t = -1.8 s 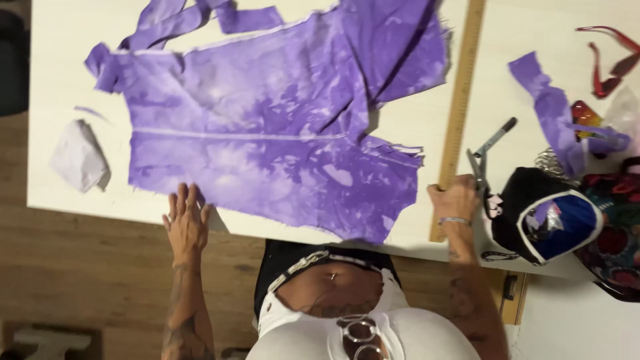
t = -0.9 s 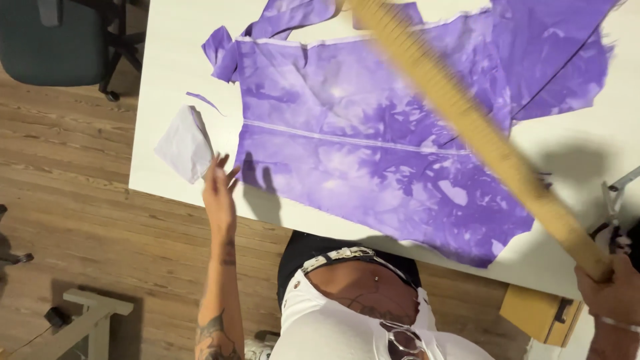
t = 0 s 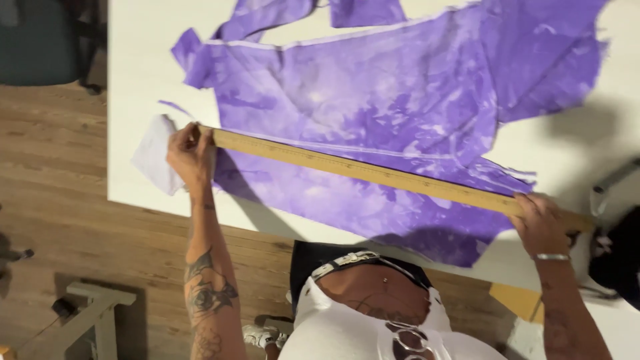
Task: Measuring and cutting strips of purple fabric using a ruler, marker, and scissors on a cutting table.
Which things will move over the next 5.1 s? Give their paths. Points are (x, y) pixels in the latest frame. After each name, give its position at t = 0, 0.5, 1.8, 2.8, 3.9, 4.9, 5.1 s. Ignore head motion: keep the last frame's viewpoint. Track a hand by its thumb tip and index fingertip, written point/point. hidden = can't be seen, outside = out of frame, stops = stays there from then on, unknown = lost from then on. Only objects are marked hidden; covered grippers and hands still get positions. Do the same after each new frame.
wooden ruler: (385, 177) (366, 179) (380, 173) (389, 168) (389, 168) (409, 161) (404, 163)
grey marker pen: (618, 177) (618, 177) (618, 177) outside (569, 204) (632, 184) (629, 185)
black marker cap: outside outside outside hidden (580, 188) outside outside
left hand: (208, 130)/(197, 122) (276, 172)/(248, 146) (257, 174)/(229, 147) (393, 188)/(375, 210) (443, 241)/(465, 225) (260, 145)/(228, 131) (216, 133)/(200, 128)
right hand: (508, 216)/(515, 193) (506, 229)/(514, 208) (569, 236)/(567, 228) outside (551, 213)/(561, 208) (616, 205)/(612, 202) (612, 204)/(606, 203)

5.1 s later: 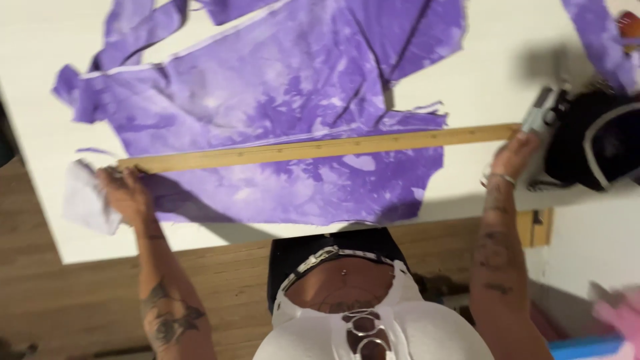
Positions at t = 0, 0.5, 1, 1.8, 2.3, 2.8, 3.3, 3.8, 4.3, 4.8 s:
wooden ruler: (322, 148) (316, 157) (321, 156) (306, 158) (314, 159) stops
grey marker pen: (535, 112) (540, 128) (525, 137) (528, 124) (404, 197) (384, 213) (456, 184) (392, 228) (411, 200) (316, 234)
black marker cap: (543, 97) hidden hidden (537, 108) (389, 191) (371, 206) (382, 199) (393, 193) (404, 186) (299, 179)
left hand: (125, 168)/(107, 168) (121, 173)/(111, 163) (126, 191)/(112, 168) (130, 183)/(117, 172) (253, 161)/(261, 141) (345, 135)/(363, 112) (256, 208)/(258, 186) (243, 251)/(249, 222) (184, 188)/(164, 168) (300, 240)/(293, 236)
right hand: (527, 134)/(524, 134) (522, 146)/(519, 149) (526, 140)/(528, 135) (521, 141)/(519, 140) (412, 202)/(413, 189) (393, 221)/(393, 204) (450, 200)/(452, 185) (404, 232)/(398, 217) (423, 208)/(426, 197) (331, 230)/(330, 224)

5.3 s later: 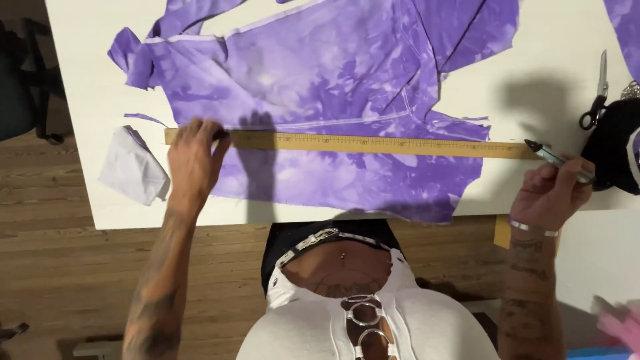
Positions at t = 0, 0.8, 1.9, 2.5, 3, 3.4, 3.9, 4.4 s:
grey marker pen: (555, 160) (370, 158) (209, 114) (189, 116) (198, 114) (275, 121) (375, 132) (470, 138)
black marker cap: (222, 133) (279, 67) stops
left hand: (237, 138)/(230, 135) (257, 183)/(251, 163) (247, 161)/(230, 138) (247, 161)/(229, 138) (246, 159)/(230, 137) (250, 157)/(232, 136) (257, 157)/(237, 135) (263, 159)/(238, 135)
right hand: (569, 158)/(564, 165) (363, 162)/(362, 149) (213, 118)/(206, 106) (192, 117)/(184, 107) (202, 122)/(197, 111) (278, 125)/(272, 117) (380, 135)/(375, 128) (477, 146)/(470, 132)

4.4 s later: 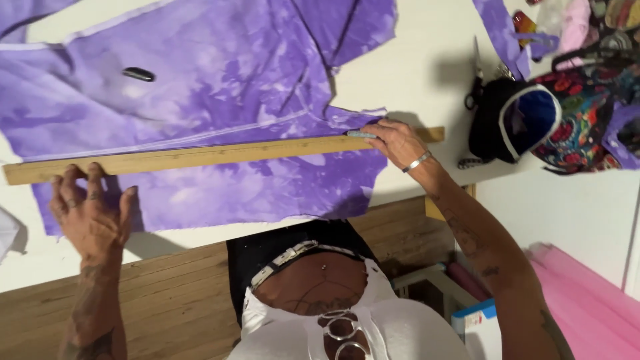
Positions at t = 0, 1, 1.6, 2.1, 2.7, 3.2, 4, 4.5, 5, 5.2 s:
wooden ruler: (240, 153) (250, 155) (258, 154) (259, 191) (251, 188) (252, 189) (261, 185) (264, 182) (252, 187) (247, 180)
grey marker pen: (362, 134) (451, 123) (448, 119) (445, 157) (441, 156) (435, 160) (437, 152) (440, 154) (431, 170) (366, 168)
left hand: (134, 189)/(96, 164) (64, 189)/(16, 176) outside/(5, 175) outside/(15, 216) outside/(17, 216) outside/(13, 205) outside/(11, 215) (0, 219)/(13, 211) (125, 227)/(108, 211) (161, 237)/(152, 216)
right hand: (369, 141)/(361, 128) (455, 132)/(455, 134) (454, 134)/(451, 132) (450, 166)/(448, 166) (445, 169)/(442, 168) (441, 169)/(437, 172) (443, 165)/(440, 166) (445, 166)/(441, 169) (432, 184)/(432, 184) (368, 173)/(374, 167)

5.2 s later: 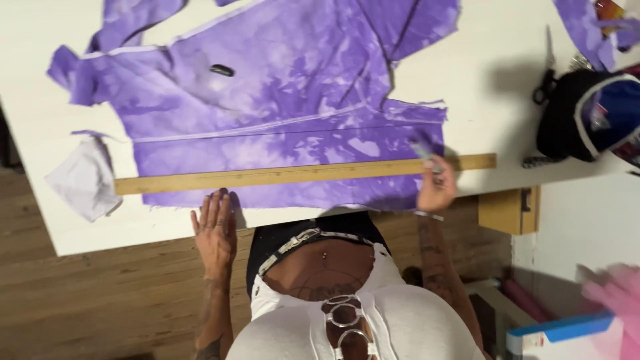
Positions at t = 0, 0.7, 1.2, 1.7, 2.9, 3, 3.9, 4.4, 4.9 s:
wooden ruler: (308, 173) (308, 173) (308, 173) (308, 173) (308, 173) (308, 173) (310, 172) (317, 212) (327, 191)
grey marker pen: (427, 157) (167, 155) (169, 160) (219, 155) (457, 142) (460, 142) (503, 145) (507, 203) (510, 163)
left hand: (232, 211)/(227, 191) (216, 200)/(193, 180) (213, 199)/(197, 179) (211, 197)/(200, 179) (205, 193)/(197, 178) (204, 193)/(198, 179) (128, 180)/(110, 181) (112, 210)/(95, 222) (111, 202)/(99, 213)
right hand: (429, 162)/(436, 157) (168, 163)/(158, 156) (166, 164)/(157, 157) (220, 159)/(214, 155) (476, 138)/(469, 148) (482, 138)/(478, 148) (506, 165)/(503, 164) (504, 216)/(502, 215) (508, 179)/(505, 178)

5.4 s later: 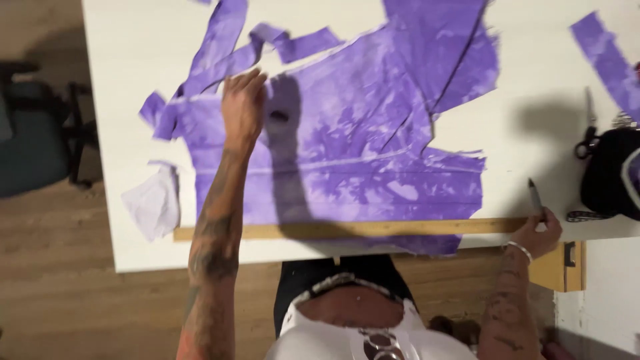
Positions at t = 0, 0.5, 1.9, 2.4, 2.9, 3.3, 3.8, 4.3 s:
wooden ruler: (358, 229) (342, 234) stops
grey marker pen: (536, 200) (516, 178) (508, 194) stops
long purple fabric strip: (260, 40) outside (300, 223) (289, 216) stops
left hand: (260, 89)/(265, 78) (265, 0)/outside (218, 219)/(215, 220) (204, 213)/(199, 218) (204, 213)/(199, 218) (202, 212)/(198, 218) (205, 212)/(194, 215) (189, 225)/(177, 223)
right hand: (540, 215)/(546, 206) (519, 181)/(521, 176) (374, 228)/(386, 235) (363, 219)/(378, 223) (366, 216)/(382, 217) (367, 213)/(382, 213) (384, 221)/(395, 203) (346, 168)/(349, 155)

